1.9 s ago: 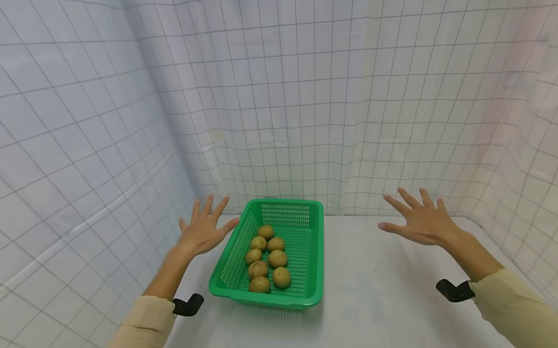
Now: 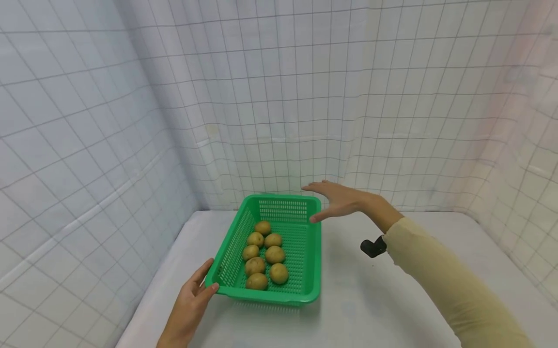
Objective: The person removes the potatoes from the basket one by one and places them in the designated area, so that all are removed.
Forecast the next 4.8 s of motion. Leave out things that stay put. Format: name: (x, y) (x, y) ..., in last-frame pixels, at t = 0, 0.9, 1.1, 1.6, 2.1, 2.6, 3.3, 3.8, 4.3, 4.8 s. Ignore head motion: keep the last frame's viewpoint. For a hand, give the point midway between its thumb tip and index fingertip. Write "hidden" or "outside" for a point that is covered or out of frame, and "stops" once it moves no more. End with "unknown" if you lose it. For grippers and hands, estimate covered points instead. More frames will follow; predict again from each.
small yellow potato: (273, 240) (273, 240) (273, 240) (273, 240) (273, 240) (272, 241) (279, 229) (286, 219) (295, 212) (309, 211)
right hand: (297, 204) (262, 213) (260, 215) (257, 227) (263, 236) (263, 241) (267, 231) (274, 220) (283, 213) (297, 211)

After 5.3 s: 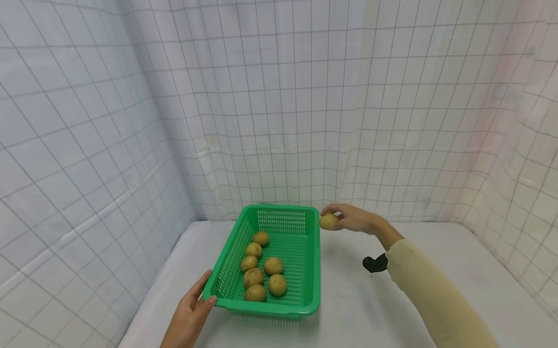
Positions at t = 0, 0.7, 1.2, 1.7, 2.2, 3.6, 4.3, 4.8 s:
small yellow potato: (329, 221) (350, 233) (357, 240) (360, 244) stops
right hand: (316, 222) (338, 233) (345, 240) (348, 244) (349, 244) (346, 228) (325, 222) (308, 221)

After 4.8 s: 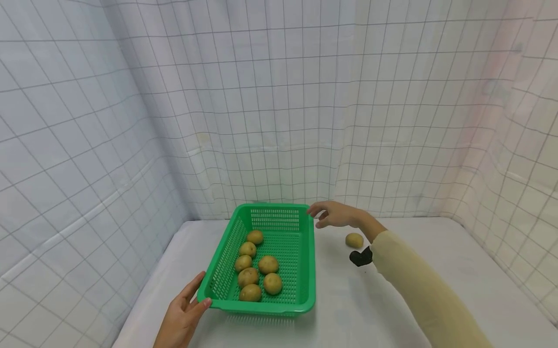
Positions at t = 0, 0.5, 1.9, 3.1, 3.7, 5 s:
oval yellow potato: (269, 265) (269, 265) (269, 265) (268, 264) (269, 256) (291, 233)
right hand: (302, 219) (290, 221) (253, 236) (255, 265) (257, 257) (279, 235)

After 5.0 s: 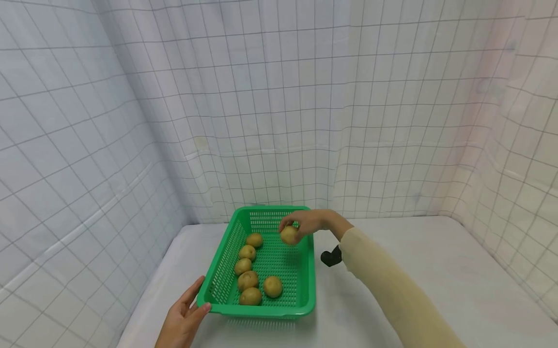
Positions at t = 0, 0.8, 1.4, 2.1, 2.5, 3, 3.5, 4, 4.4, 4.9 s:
oval yellow potato: (290, 235) (313, 229) (331, 228) (345, 228) (355, 231) (365, 234) (374, 238) (374, 242) stops
right hand: (278, 237) (302, 229) (319, 228) (333, 228) (344, 231) (353, 233) (362, 238) (362, 241) (364, 243) (366, 236)

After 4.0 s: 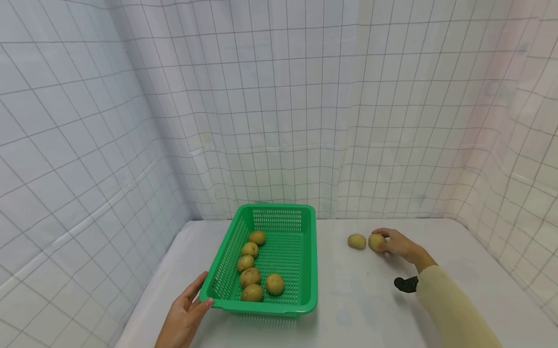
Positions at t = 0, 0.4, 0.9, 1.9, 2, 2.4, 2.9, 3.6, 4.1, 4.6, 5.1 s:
right hand: (365, 242) (367, 243) (369, 236) (353, 227) (352, 227) (346, 227) (339, 227) (328, 226) (321, 227) (311, 228) (299, 231)

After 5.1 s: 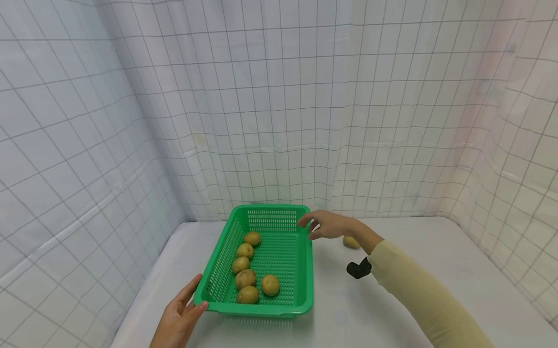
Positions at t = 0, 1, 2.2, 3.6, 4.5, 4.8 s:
right hand: (293, 232) (268, 242) (251, 254) (257, 282) (257, 281) (257, 274)

